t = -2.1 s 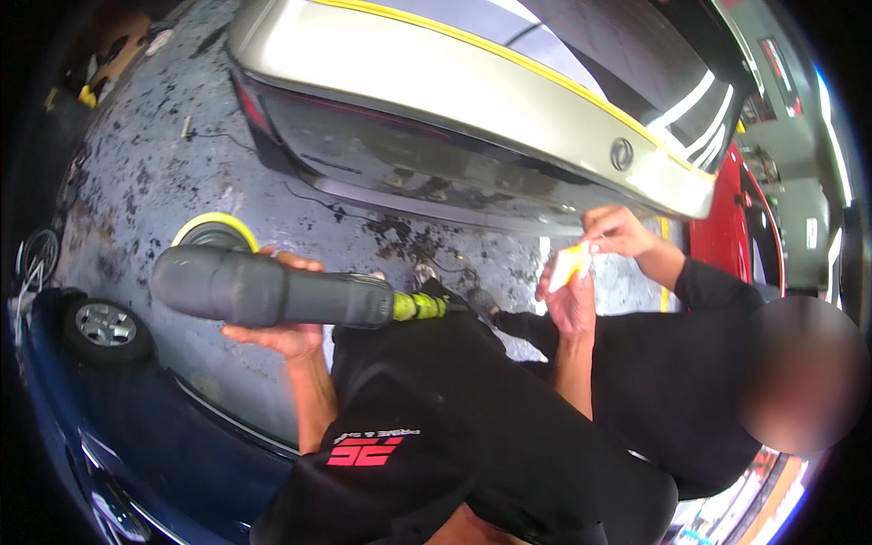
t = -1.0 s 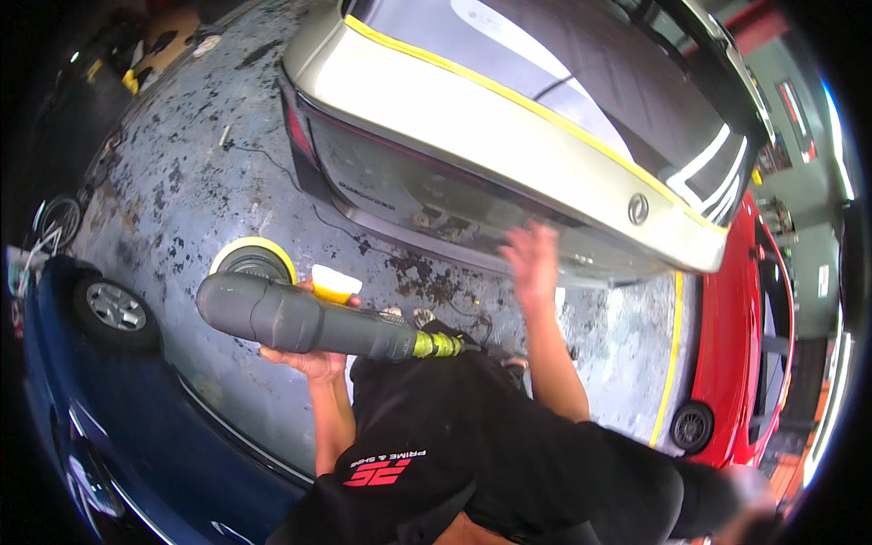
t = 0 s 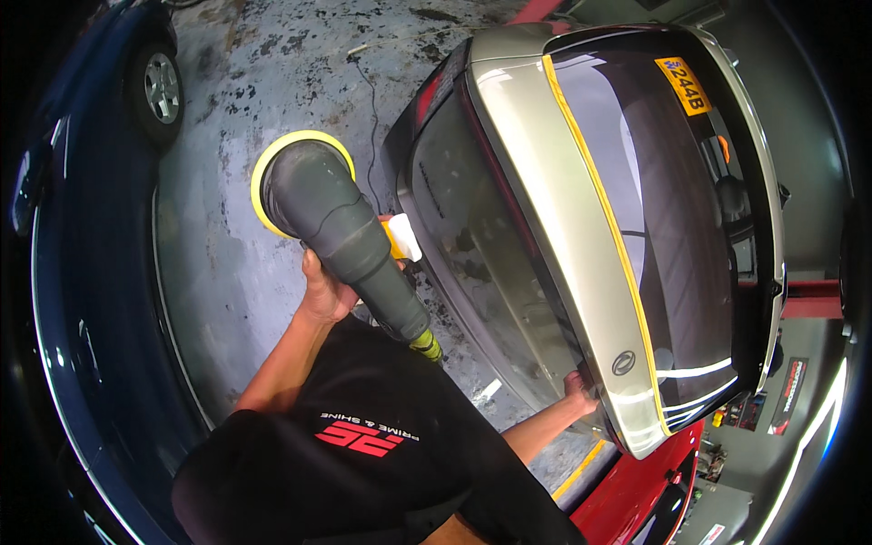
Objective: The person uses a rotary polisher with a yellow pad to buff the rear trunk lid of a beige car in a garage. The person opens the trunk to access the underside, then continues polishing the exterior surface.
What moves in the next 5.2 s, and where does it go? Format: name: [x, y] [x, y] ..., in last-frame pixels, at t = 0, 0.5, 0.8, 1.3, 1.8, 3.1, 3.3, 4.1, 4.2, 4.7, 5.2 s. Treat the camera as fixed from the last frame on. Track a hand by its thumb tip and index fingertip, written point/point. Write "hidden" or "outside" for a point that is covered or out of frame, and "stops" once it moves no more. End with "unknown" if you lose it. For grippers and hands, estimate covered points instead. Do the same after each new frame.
dark grey polisher with yellow pad: [341, 234] [329, 237] [328, 232] [355, 218] [369, 220] [338, 252] [343, 251] [352, 252] [353, 251] [356, 253] [366, 252]
small white and yellow packet: [402, 238] [387, 235] [387, 237] [412, 238] [425, 242] [517, 282] [522, 285] [507, 295] [500, 297] [541, 368] [566, 380]
left hand: [296, 252]/[370, 212] [285, 256]/[361, 215] [286, 253]/[365, 216] [309, 233]/[397, 207] [322, 223]/[404, 208] [281, 257]/[363, 229] [291, 259]/[368, 231] [299, 258]/[377, 230] [299, 257]/[377, 229] [299, 247]/[372, 221] [317, 257]/[384, 233]
right hand: [601, 399]/[594, 380] [613, 408]/[603, 378] [614, 406]/[600, 377] [614, 406]/[608, 375] [605, 409]/[600, 384] [523, 278]/[507, 262] [537, 284]/[517, 265] [495, 294]/[518, 297] [492, 295]/[519, 295] [557, 369]/[556, 362] [576, 383]/[583, 373]

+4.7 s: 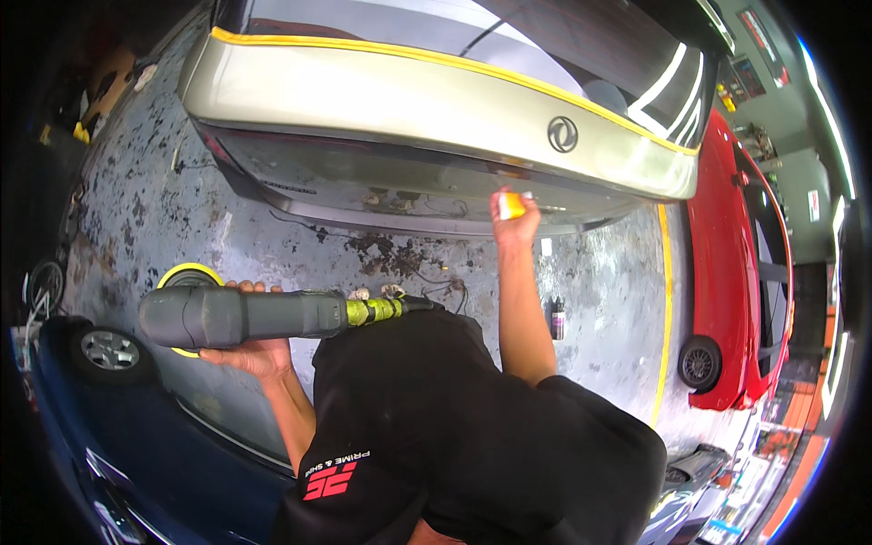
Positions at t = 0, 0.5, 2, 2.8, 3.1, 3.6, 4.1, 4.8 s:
dark grey polisher with yellow pad: [238, 315] [233, 313] [237, 338] [118, 343] [74, 324] [41, 211] [72, 137] [180, 169]
small white and yellow packet: [511, 206] [546, 193] [561, 185] [243, 248] [173, 259] [112, 200] [112, 161] [158, 251]
left hand: [200, 359]/[227, 283] [211, 352]/[240, 280] [232, 362]/[254, 301] [131, 367]/[142, 323] [90, 350]/[99, 305] [45, 240]/[64, 210] [73, 148]/[92, 132] [195, 177]/[189, 183]
right hand: [524, 194]/[518, 188] [555, 187]/[555, 173] [568, 180]/[563, 171] [229, 245]/[227, 237] [164, 265]/[164, 258] [105, 206]/[105, 201] [99, 176]/[106, 168] [160, 253]/[169, 243]

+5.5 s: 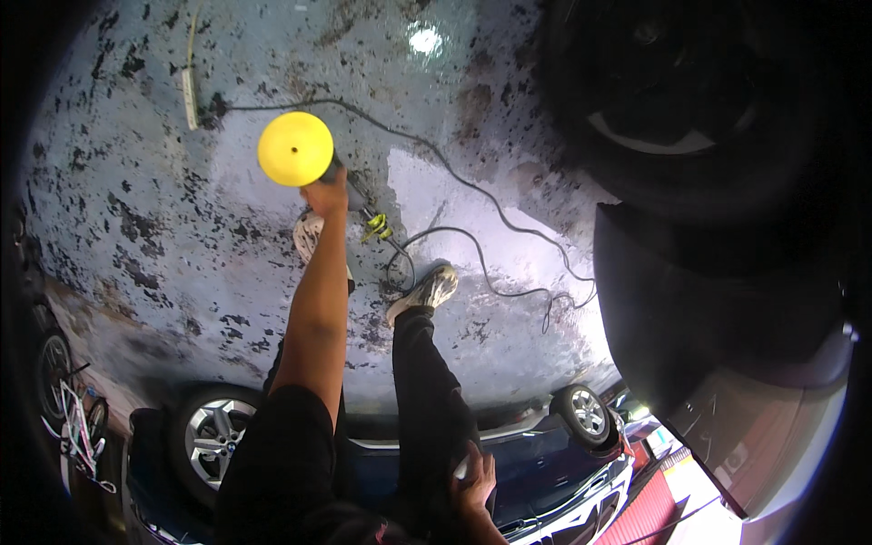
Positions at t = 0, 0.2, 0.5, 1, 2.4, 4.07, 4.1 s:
small white and yellow packet: [462, 467] [455, 469] [467, 500] [548, 492] [640, 436] [586, 423] [585, 421]
beige car trunk lid: [767, 413] [767, 413] [767, 413] [767, 413] [764, 363] [779, 398] [780, 397]
left hand: [342, 168]/[303, 173] [375, 253]/[350, 239] [447, 425]/[456, 410] [572, 484]/[575, 475] [644, 436]/[646, 428] [592, 422]/[585, 419] [590, 421]/[583, 418]
right hand: [453, 464]/[470, 442] [446, 464]/[468, 443] [448, 501]/[480, 474] [607, 504]/[619, 484] [758, 382]/[758, 366] [762, 426]/[763, 411] [762, 426]/[764, 410]

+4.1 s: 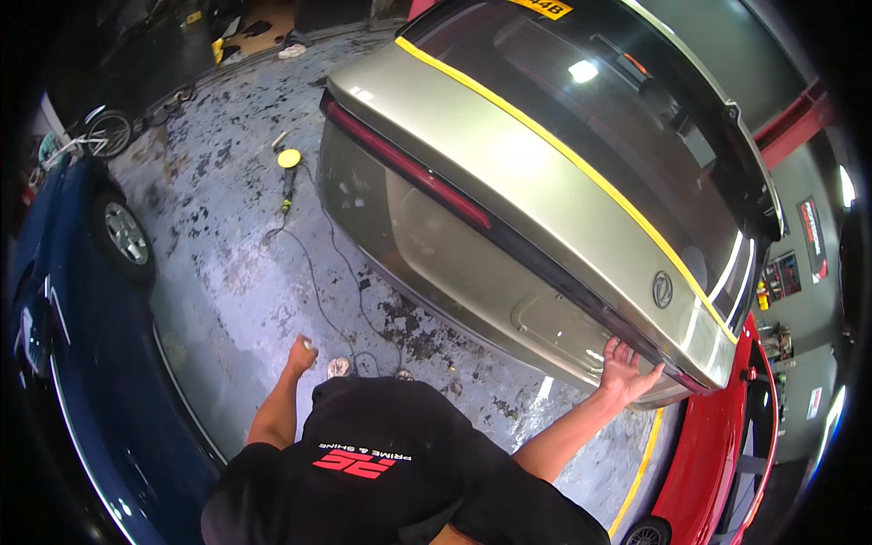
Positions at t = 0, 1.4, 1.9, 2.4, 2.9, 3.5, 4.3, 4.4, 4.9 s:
small white and yellow packet: [308, 345] [309, 344] [320, 349] [301, 355] [297, 446] [299, 437] [271, 409] [268, 405] [275, 400]
beige car trunk lid: [563, 225] [604, 166] [642, 89] [724, 89] [794, 245] [838, 239] [707, 171] [643, 215] [566, 253]
left hand: [313, 352]/[308, 341] [313, 352]/[308, 342] [323, 355]/[318, 348] [307, 364]/[301, 353] [302, 460]/[304, 453] [302, 449]/[302, 447] [277, 413]/[280, 411] [265, 416]/[271, 417] [277, 408]/[284, 403]
right hand: [665, 361]/[640, 342] [601, 373]/[590, 355] [644, 411]/[624, 396] [699, 429]/[689, 412] [777, 431]/[774, 416] unknown

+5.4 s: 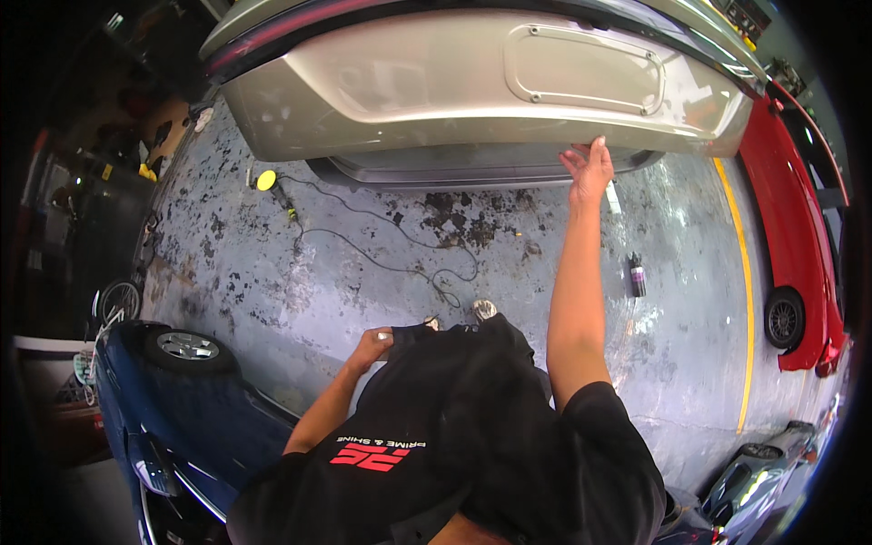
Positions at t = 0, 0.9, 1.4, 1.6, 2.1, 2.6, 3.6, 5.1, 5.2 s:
dark grey polisher with yellow pad: [277, 192] [277, 192] [277, 192] [277, 192] [277, 192] [277, 192] [277, 192] [238, 228] [224, 227]
small white and yellow packet: [383, 337] hidden hidden hidden hidden hidden [249, 286] hidden hidden
beige car trunk lid: [490, 27] [537, 9] [517, 9] [501, 11] [496, 20] [476, 29] [372, 36] stops
left hand: [394, 336]/[397, 337] [403, 343]/[407, 339] [409, 349]/[415, 346] [413, 358]/[413, 360] [407, 345]/[407, 348] [390, 373]/[389, 374] [249, 278]/[253, 281] [219, 232]/[230, 235] [206, 223]/[224, 225]
right hand: [600, 138]/[585, 141] [573, 146]/[560, 151] [574, 149]/[557, 154] [575, 145]/[561, 154] [558, 140]/[539, 142] [560, 165]/[526, 159] [272, 248]/[288, 253] [223, 231]/[234, 235] [208, 233]/[217, 234]

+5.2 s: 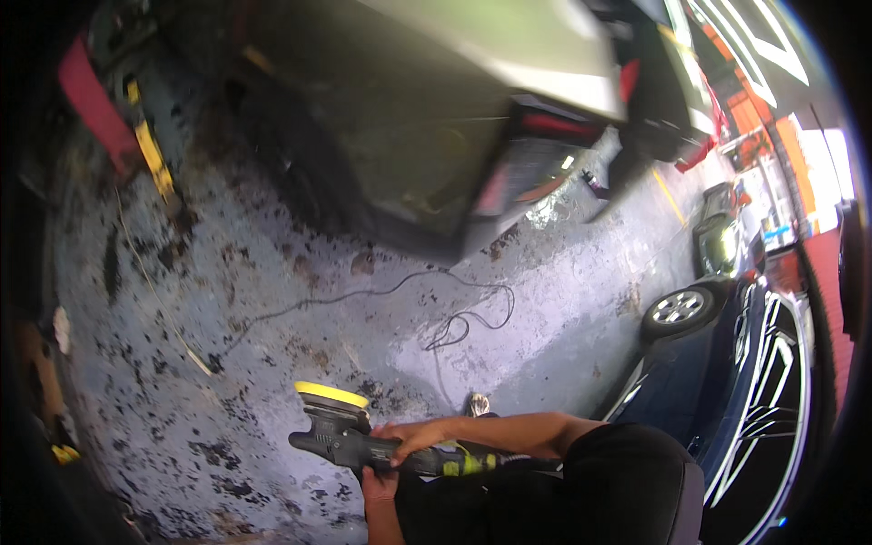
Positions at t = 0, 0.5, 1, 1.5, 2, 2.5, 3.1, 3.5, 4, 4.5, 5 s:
dark grey polisher with yellow pad: [357, 440] [565, 375] [597, 291] [592, 214] [592, 231] [585, 247] [592, 240] [594, 245] [618, 243] [640, 233] [634, 246]
beige car trunk lid: [668, 89] [668, 89] [668, 89] [668, 89] [668, 89] [668, 89] [668, 89] [647, 81] [677, 80] [689, 82] [697, 83]
left hand: [361, 463]/[374, 436] [662, 410]/[631, 374] [688, 316]/[654, 268] [691, 234]/[659, 202] [655, 242]/[635, 225] [631, 266]/[615, 239] [639, 262]/[618, 232] [645, 259]/[623, 240] [684, 249]/[650, 252] [700, 238]/[668, 241] [715, 234]/[685, 246]
right hand: [395, 469]/[374, 456] [626, 435]/[621, 405] [651, 323]/[644, 302] [658, 238]/[646, 216] [650, 231]/[641, 211] [656, 244]/[640, 226] [633, 166]/[622, 165] [631, 155]/[617, 150] [661, 159]/[648, 154] [673, 164]/[662, 161] [672, 243]/[658, 223]

